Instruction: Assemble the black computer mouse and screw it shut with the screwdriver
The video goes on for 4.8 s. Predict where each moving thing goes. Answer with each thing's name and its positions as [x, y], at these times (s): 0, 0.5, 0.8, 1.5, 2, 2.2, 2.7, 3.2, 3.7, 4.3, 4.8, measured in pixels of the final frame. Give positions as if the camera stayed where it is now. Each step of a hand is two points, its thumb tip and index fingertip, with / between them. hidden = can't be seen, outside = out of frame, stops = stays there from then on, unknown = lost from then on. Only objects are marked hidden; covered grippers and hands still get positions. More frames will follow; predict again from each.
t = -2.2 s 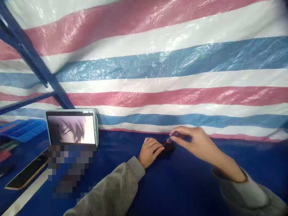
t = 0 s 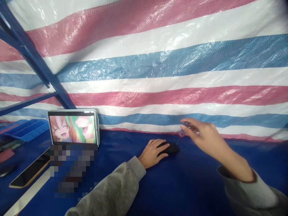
small screwdriver with red and clear handle: [182, 133] [180, 137] [178, 137] [181, 139] [183, 141] [181, 140] [185, 136] [186, 136] [185, 138] [184, 140] [184, 141]
right hand: [182, 127]/[180, 123] [180, 131]/[177, 129] [178, 132]/[175, 131] [179, 133]/[179, 138] [182, 133]/[177, 133] [177, 132]/[170, 129] [187, 122]/[182, 132] [186, 125]/[188, 136] [189, 127]/[181, 133] [189, 128]/[184, 135] [188, 129]/[185, 135]

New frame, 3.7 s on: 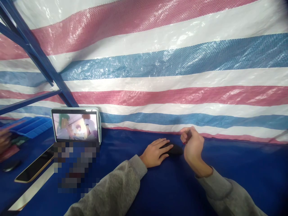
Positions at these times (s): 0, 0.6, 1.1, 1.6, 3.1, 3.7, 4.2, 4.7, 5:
right hand: [192, 126]/[183, 133] [191, 128]/[186, 135] [190, 129]/[187, 135] [186, 129]/[188, 136] [189, 132]/[185, 140] [188, 129]/[186, 134] [186, 126]/[191, 135] [189, 126]/[186, 137] [190, 125]/[189, 137]

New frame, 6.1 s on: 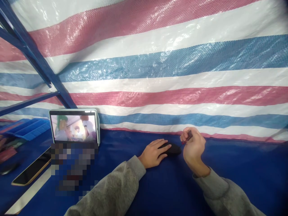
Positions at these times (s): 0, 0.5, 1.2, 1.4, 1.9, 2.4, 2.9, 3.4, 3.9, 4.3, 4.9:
right hand: [192, 129]/[186, 133] [192, 129]/[187, 128] [183, 122]/[179, 122] [187, 121]/[180, 126] [186, 128]/[185, 131] [189, 129]/[188, 135] [189, 131]/[187, 137] [188, 131]/[185, 136] [189, 128]/[183, 129] [183, 127]/[182, 130] [182, 132]/[182, 124]

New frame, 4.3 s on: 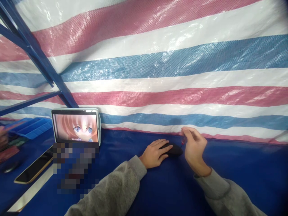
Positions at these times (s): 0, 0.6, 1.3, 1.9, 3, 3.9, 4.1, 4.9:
right hand: [184, 128]/[183, 130] [183, 132]/[184, 125] [183, 135]/[186, 131] [186, 137]/[184, 132] [190, 135]/[185, 128] [188, 134]/[184, 128] [187, 134]/[184, 129] [190, 132]/[185, 127]

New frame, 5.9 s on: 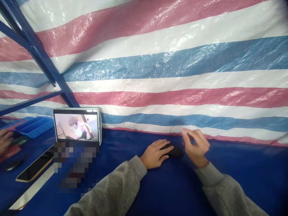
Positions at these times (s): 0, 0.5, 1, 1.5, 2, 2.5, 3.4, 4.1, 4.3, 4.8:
black computer mouse: [173, 151] [173, 151] [178, 154] [181, 155] [180, 155] [178, 153] [169, 151] [173, 154] stops
small screwdriver with red and clear handle: [185, 143] [185, 142] [190, 144] [194, 146] [190, 146] [191, 143] [175, 180] stops
left hand: [169, 157]/[174, 148] [169, 157]/[174, 148] [173, 160]/[179, 150] [175, 161]/[181, 151] [174, 161]/[180, 151] [172, 160]/[179, 149] [166, 146]/[168, 144] [164, 150]/[168, 148] [163, 150]/[167, 150] [164, 150]/[166, 152]
right hand: [184, 134]/[182, 130] [185, 134]/[183, 131] [193, 134]/[193, 138] [190, 135]/[195, 141] [185, 136]/[187, 137] [187, 135]/[187, 136] [176, 155]/[173, 153] [173, 158]/[171, 146] stops

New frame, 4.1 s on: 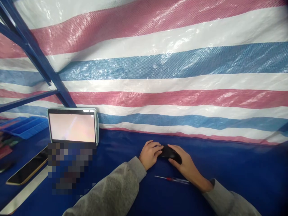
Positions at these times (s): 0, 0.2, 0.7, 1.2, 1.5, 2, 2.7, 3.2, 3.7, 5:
small screwdriver with red and clear handle: [172, 179] [172, 179] [172, 179] [172, 179] [172, 179] [172, 179] [172, 179] [172, 179] [172, 179] [179, 140]
left hand: [161, 150]/[165, 148] [160, 150]/[164, 149] [161, 150]/[163, 151] [161, 150]/[162, 151] [160, 151]/[162, 151] [160, 150]/[163, 149] [165, 159]/[167, 148] [160, 146]/[163, 142] [166, 155]/[167, 144] [169, 160]/[170, 147]
right hand: [169, 157]/[167, 146] [169, 157]/[168, 146] [170, 157]/[167, 146] [169, 157]/[168, 146] [169, 157]/[168, 146] [169, 157]/[168, 146] [169, 158]/[167, 146] [172, 153]/[171, 143] [175, 165]/[178, 165] [179, 140]/[178, 140]

